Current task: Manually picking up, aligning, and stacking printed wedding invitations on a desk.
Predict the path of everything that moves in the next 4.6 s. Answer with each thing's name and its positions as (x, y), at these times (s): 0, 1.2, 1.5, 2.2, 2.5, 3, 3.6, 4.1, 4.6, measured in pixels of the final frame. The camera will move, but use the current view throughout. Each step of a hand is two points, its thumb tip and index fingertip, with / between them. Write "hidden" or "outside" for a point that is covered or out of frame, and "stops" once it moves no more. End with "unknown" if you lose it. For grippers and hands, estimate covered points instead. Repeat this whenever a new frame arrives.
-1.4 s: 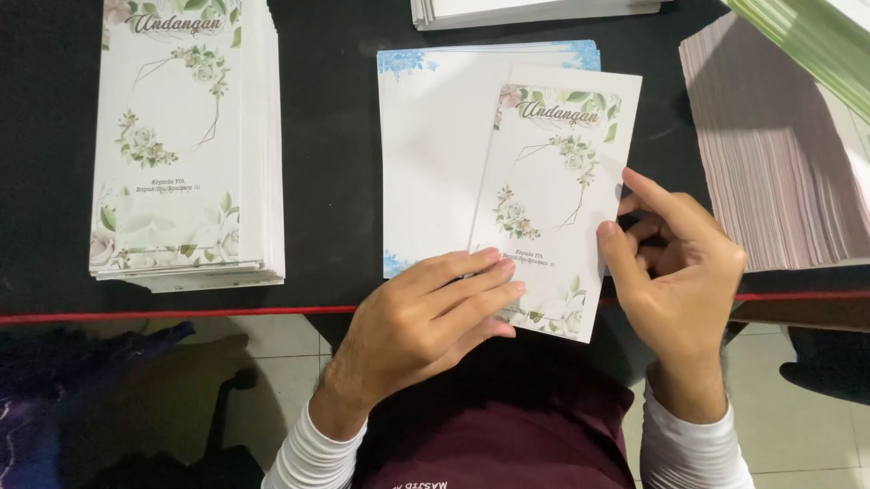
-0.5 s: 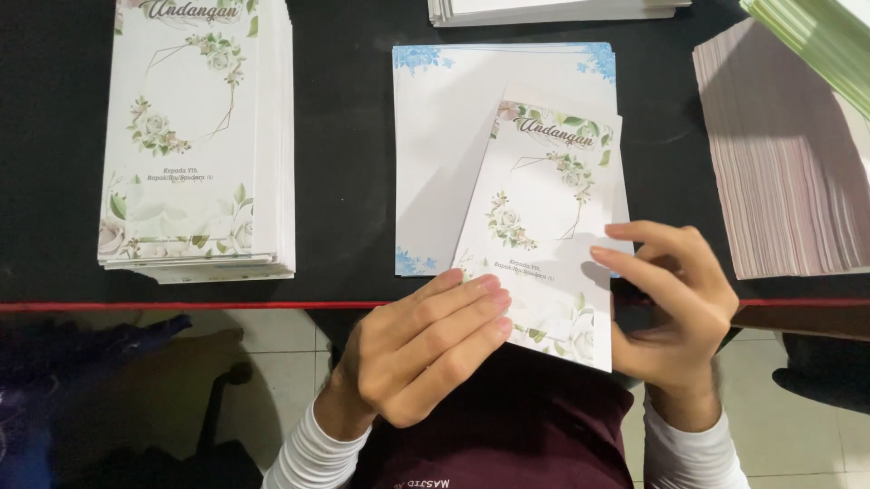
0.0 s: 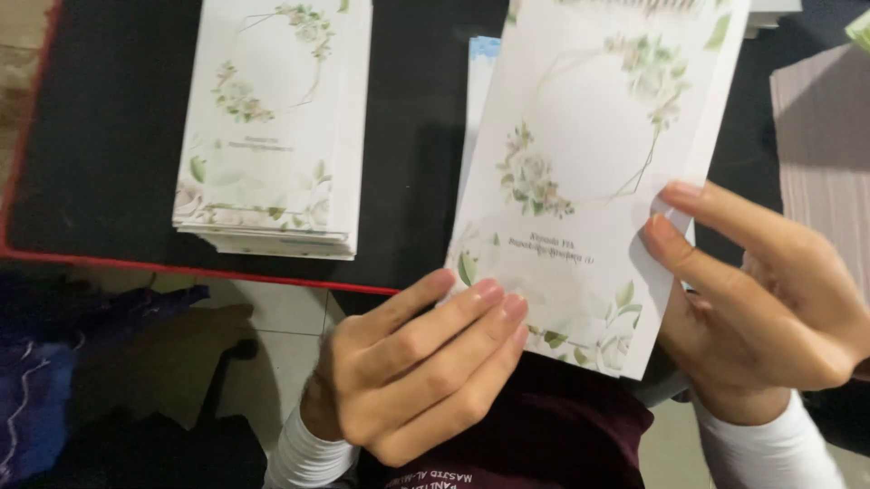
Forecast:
floral invitation card: (591, 156) (283, 77) (279, 77) (284, 88) (273, 85) stops
floral invitation card: (478, 95) (478, 95) (478, 95) (478, 95) (478, 95) (478, 95) (478, 95) (589, 154) (586, 161)
white envelope: outside outside outside outside outside outside outside outside (645, 30)
left hand: (527, 330)/(520, 337) (218, 210)/(207, 178) (214, 208)/(208, 181) (337, 260)/(295, 210) (347, 271)/(296, 215) (359, 263)/(296, 211) (475, 248)/(409, 223) (523, 228)/(489, 186) (482, 206)/(445, 197)
right hand: (643, 229)/(656, 234) (348, 124)/(326, 127) (383, 186)/(315, 130) (294, 169)/(266, 127) (261, 183)/(184, 122) (249, 88)/(203, 6) (626, 25)/outside (646, 16)/outside unknown

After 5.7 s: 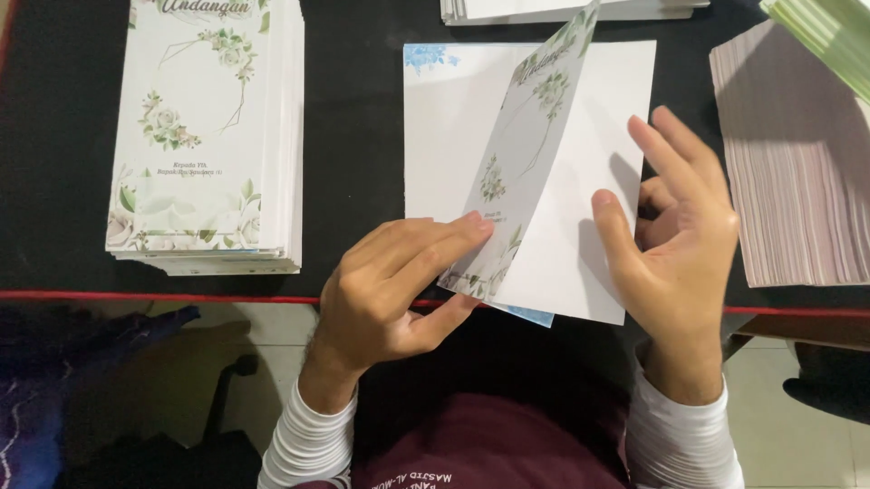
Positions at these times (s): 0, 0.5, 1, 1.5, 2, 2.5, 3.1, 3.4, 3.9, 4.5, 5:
floral invitation card: (523, 170) (518, 167) (532, 173) (540, 189) (542, 189) (537, 192) (535, 198) (525, 250) (491, 202) (189, 112) (192, 118)
white envelope: (591, 177) (586, 180) (606, 174) (618, 167) hidden hidden hidden hidden hidden hidden hidden
left hand: (479, 283)/(481, 232) (487, 295)/(479, 234) (498, 306)/(485, 247) (501, 303)/(492, 260) (502, 305)/(491, 264) (502, 311)/(493, 264) (502, 305)/(490, 288) (475, 339)/(474, 326) (368, 359)/(363, 364) (136, 230)/(121, 225) (127, 249)/(144, 218)
right hand: (607, 190)/(635, 127) (576, 275)/(603, 196) (533, 311)/(567, 237) (524, 325)/(582, 216) (538, 312)/(607, 201) (541, 315)/(610, 196) (534, 335)/(579, 220) (563, 299)/(560, 274) (555, 239)/(574, 235) (241, 98)/(272, 121) (297, 142)/(267, 131)

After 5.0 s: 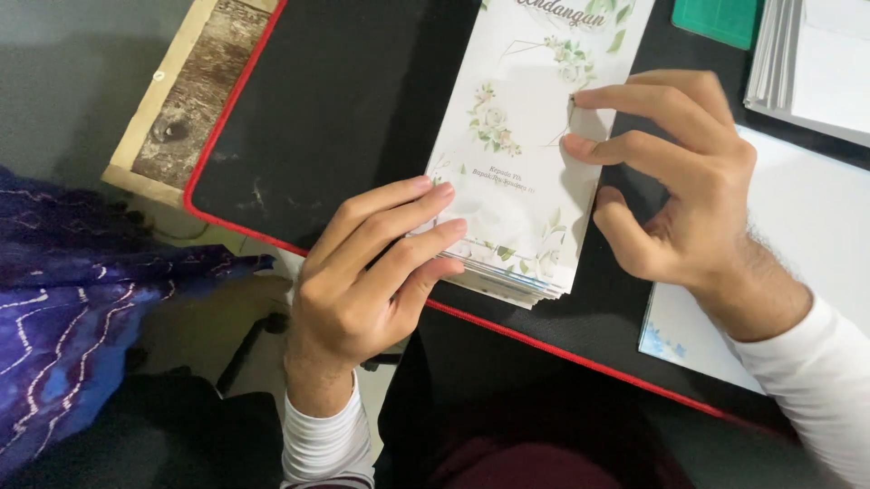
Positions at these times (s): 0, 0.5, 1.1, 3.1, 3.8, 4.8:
floral invitation card: (523, 129) (530, 125) (534, 124) stops
floral invitation card: (802, 251) (802, 251) (802, 251) (802, 251) (802, 251) (835, 266)
white envelope: (832, 65) (832, 65) (832, 65) (832, 65) (832, 65) (812, 80)
left hand: (460, 261)/(462, 225) (471, 254)/(461, 237) (482, 227)/(471, 151) (555, 289)/(512, 219) (586, 251)/(501, 213) (717, 309)/(730, 246)
right hand: (615, 187)/(579, 163) (569, 191)/(575, 113) (566, 198)/(569, 111) unknown

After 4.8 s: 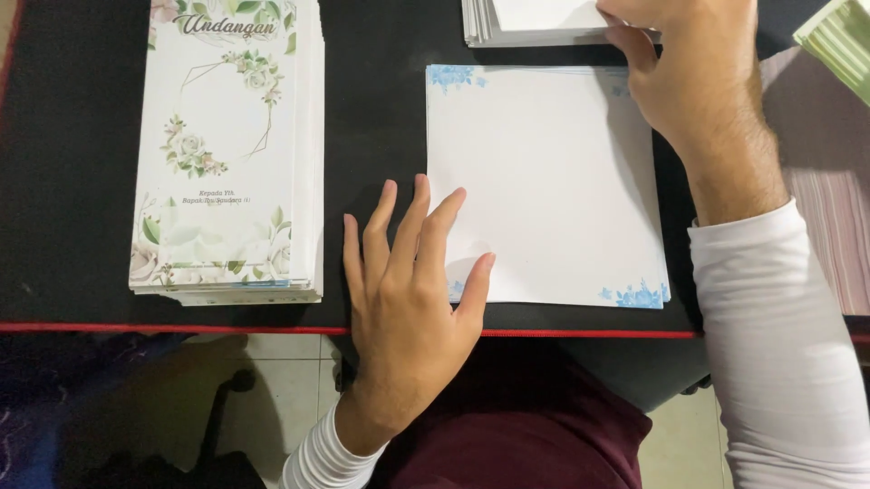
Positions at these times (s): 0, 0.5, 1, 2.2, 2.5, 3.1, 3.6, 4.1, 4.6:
floral invitation card: (544, 186) (543, 190) (536, 192) (547, 211) (548, 218) (563, 221) (592, 293) (409, 166) (258, 141)
white envelope: (571, 14) (636, 4) (686, 10) (611, 223) (618, 223) (631, 217) hidden hidden hidden
left hand: (485, 253)/(458, 196) (510, 267)/(457, 192) (445, 242)/(436, 213) (504, 331)/(525, 253) (532, 371)/(522, 240) (543, 343)/(539, 285) (551, 369)/(549, 366) (330, 328)/(327, 336) (168, 284)/(198, 258)
right hand: (617, 25)/(613, 28) outside/(655, 8) outside/(712, 10) (625, 219)/(606, 186) (626, 219)/(607, 187) (646, 213)/(646, 165) (642, 263)/(708, 177) (500, 53)/(499, 26) (307, 55)/(305, 37)

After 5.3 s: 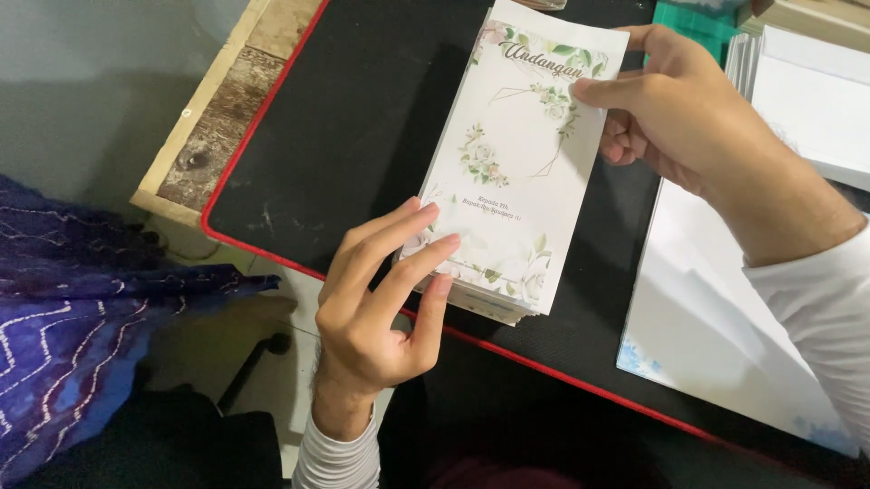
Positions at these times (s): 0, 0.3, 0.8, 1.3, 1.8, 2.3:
left hand: (440, 266)/(457, 243) (439, 262)/(457, 242) (460, 280)/(463, 252) (489, 308)/(458, 256) (506, 334)/(457, 252) (526, 346)/(469, 247)
right hand: (578, 89)/(592, 56) (576, 85)/(606, 36) (576, 85)/(609, 34) (480, 233)/(410, 170) (491, 180)/(439, 95) (496, 113)/(480, 45)

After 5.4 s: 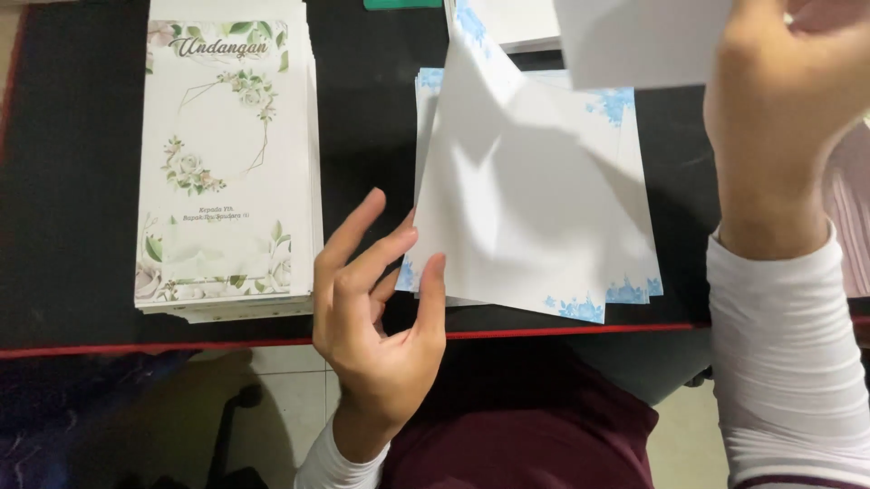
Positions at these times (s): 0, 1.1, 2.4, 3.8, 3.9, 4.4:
floral invitation card: (523, 190) (611, 205) (612, 207) (609, 218) (617, 226) (622, 223)
white envelope: (646, 41) (660, 202) hidden hidden hidden hidden
left hand: (435, 252)/(409, 240) (592, 343)/(596, 284) (593, 336)/(580, 310) (564, 328)/(579, 330) (563, 330)/(576, 336) (575, 319)/(579, 309)
right hand: outside/(830, 24) (698, 228)/(705, 185) (647, 319)/(633, 299) (621, 329)/(641, 321) (617, 336)/(643, 319) (636, 331)/(636, 327)

